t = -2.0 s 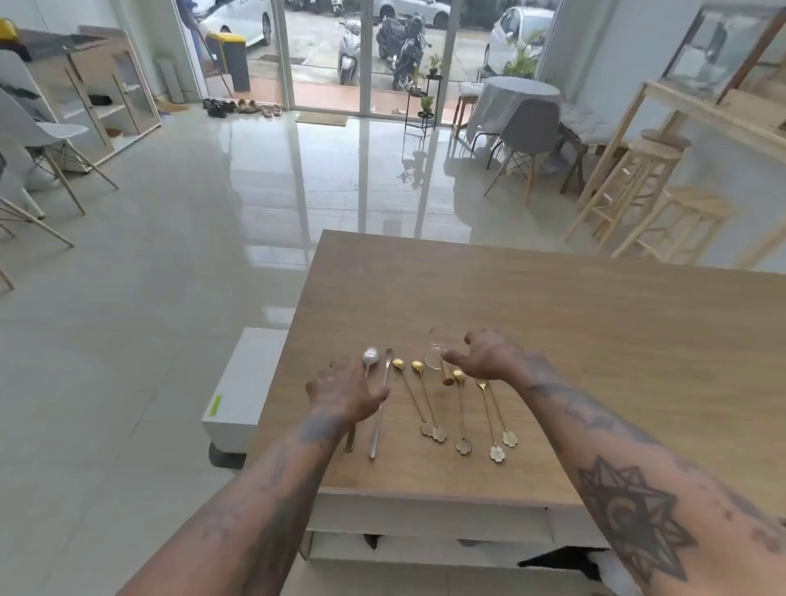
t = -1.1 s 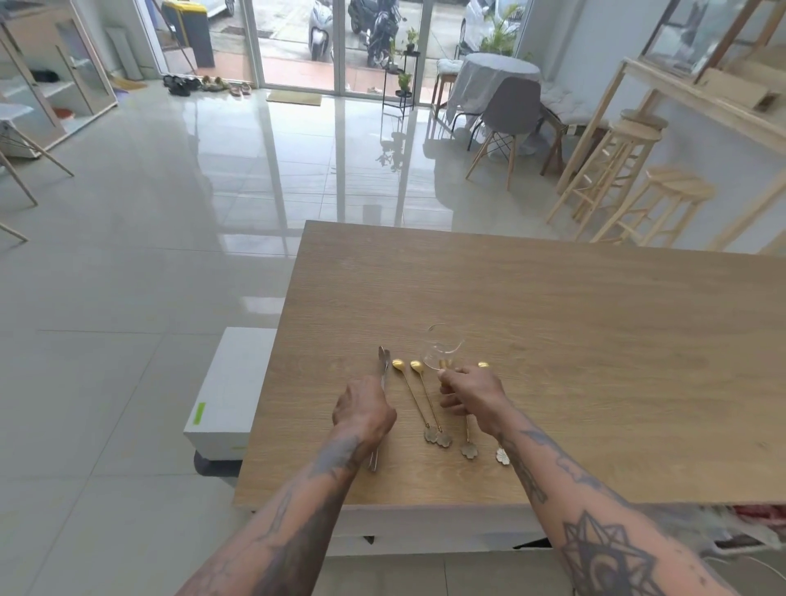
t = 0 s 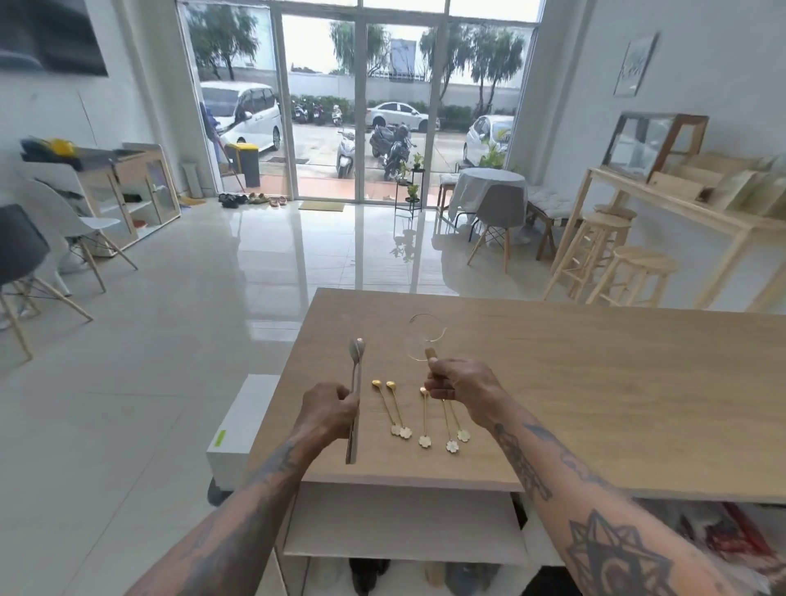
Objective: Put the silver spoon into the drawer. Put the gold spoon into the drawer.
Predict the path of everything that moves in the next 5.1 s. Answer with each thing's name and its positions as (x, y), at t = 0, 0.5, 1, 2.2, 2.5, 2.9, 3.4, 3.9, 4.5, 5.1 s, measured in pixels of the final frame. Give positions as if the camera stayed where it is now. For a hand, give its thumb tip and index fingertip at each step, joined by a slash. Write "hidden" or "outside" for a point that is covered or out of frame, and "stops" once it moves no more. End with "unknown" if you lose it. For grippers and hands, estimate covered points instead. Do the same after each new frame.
pair of long silver spoons: (355, 401) (324, 579) outside (321, 519) (323, 503) stops
small glass cup with wooden handle: (425, 339) (391, 486) (360, 560) (339, 473) (340, 476) (344, 488) stops
pair of gold flower-handled spoons: (393, 409) (393, 409) (393, 409) (393, 409) (393, 409) (393, 409) (393, 409) (393, 409) (392, 407) (392, 364)
gold flower-handled spoon: (424, 417) (424, 417) (424, 417) (424, 417) (424, 417) (424, 417) (424, 417) (424, 417) (422, 408) (431, 364)
left hand: (355, 394)/(356, 410) (325, 546)/(329, 568) outside unknown
right hand: (431, 366)/(427, 373) (403, 514)/(402, 520) (375, 591)/outside (338, 491)/(338, 498) (343, 491)/(343, 499) (377, 507)/(376, 510) (491, 491)/(492, 504) (452, 391)/(451, 399) (429, 409)/(425, 417) (433, 364)/(433, 371)

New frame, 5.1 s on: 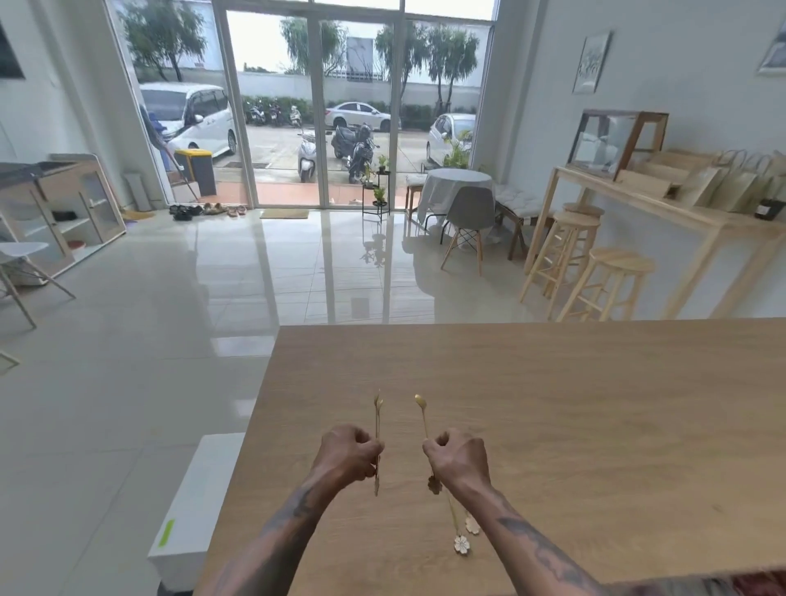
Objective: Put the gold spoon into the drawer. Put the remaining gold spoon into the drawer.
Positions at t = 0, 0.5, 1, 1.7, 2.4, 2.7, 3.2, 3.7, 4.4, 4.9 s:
pair of gold flower-handled spoons: (377, 445) (434, 429) outside outside outside outside outside stops
gold flower-handled spoon: (427, 442) (494, 420) (532, 571) outside outside outside outside stops
left hand: (377, 442)/(377, 458) (418, 408)/(419, 433) (410, 574)/outside outside outside outside (315, 593)/(298, 595) outside (451, 585)/(449, 591) (454, 486)/(448, 496)
right hand: (430, 442)/(431, 456) (496, 418)/(499, 444) (519, 548)/(534, 594) outside outside outside (343, 595)/outside outside (542, 553)/(538, 572) (469, 487)/(464, 489)

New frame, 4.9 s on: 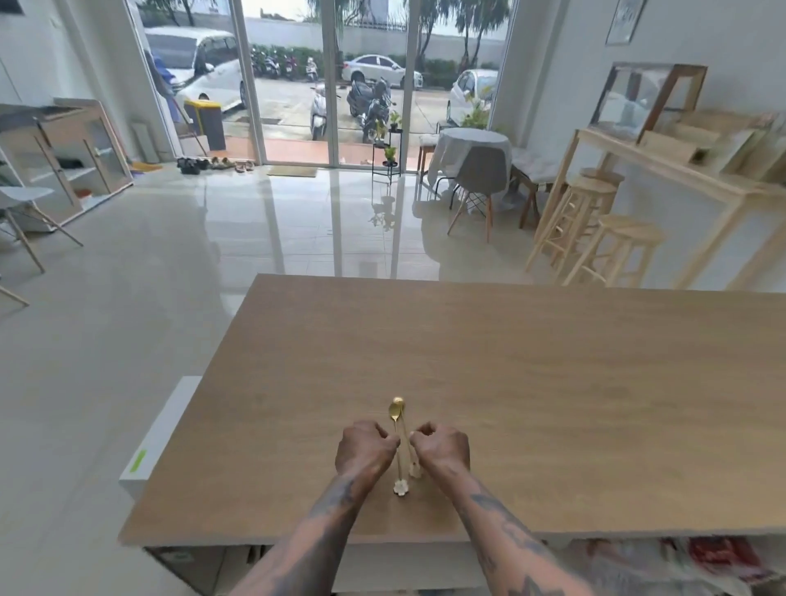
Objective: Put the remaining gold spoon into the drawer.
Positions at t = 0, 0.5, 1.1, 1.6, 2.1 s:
gold flower-handled spoon: (398, 450) (391, 453) (369, 530) outside (284, 593)
gold flower-handled spoon: (407, 436) (405, 436) (388, 542) outside (300, 583)
left hand: (399, 432)/(393, 442) (400, 430)/(391, 443) (364, 523)/(370, 545) outside (276, 580)/(277, 591)
right hand: (413, 434)/(410, 436) (400, 426)/(410, 446) (373, 518)/(395, 566) outside (296, 579)/outside

